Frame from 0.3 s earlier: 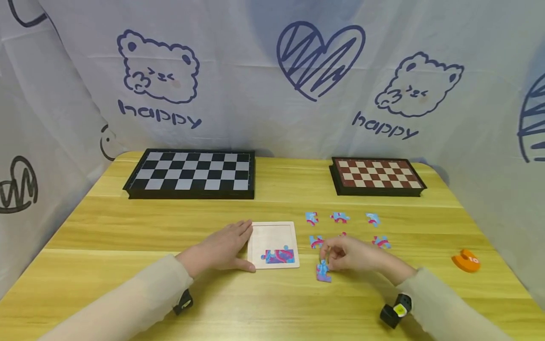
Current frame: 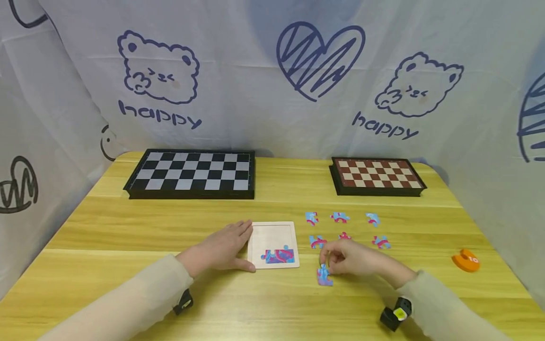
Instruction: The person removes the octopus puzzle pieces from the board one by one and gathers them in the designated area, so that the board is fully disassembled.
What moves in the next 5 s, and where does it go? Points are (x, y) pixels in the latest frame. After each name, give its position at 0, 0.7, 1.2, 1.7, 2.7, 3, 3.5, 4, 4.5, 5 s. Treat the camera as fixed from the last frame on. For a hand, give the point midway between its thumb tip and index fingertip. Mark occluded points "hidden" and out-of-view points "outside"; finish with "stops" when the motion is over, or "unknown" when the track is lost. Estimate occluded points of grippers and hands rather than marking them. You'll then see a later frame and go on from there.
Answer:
purple, pink and blue edge puzzle piece: (272, 256) (272, 256) (272, 256) (273, 258) (274, 257) (277, 255) (311, 253) (351, 273) (356, 280) (356, 281)
right hand: (321, 263) (314, 255) (281, 250) (278, 252) (277, 249) (280, 247) (312, 246) (350, 260) (353, 267) (350, 263)

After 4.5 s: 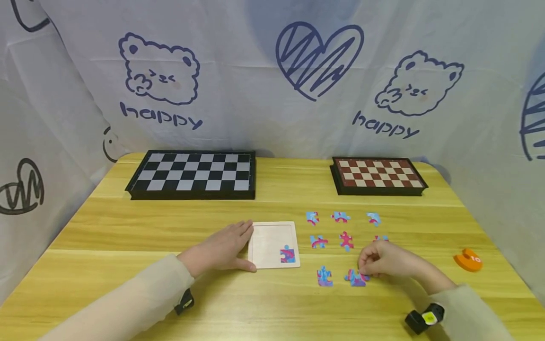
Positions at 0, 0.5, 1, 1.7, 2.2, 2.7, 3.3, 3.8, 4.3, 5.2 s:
purple and pink corner puzzle piece: (288, 255) (288, 255) (288, 255) (288, 256) (288, 256) (288, 254) (291, 253) (332, 247) (380, 257) hidden
right hand: (354, 266) (351, 262) (318, 245) (285, 245) (285, 246) (286, 243) (290, 239) (328, 234) (373, 244) unknown

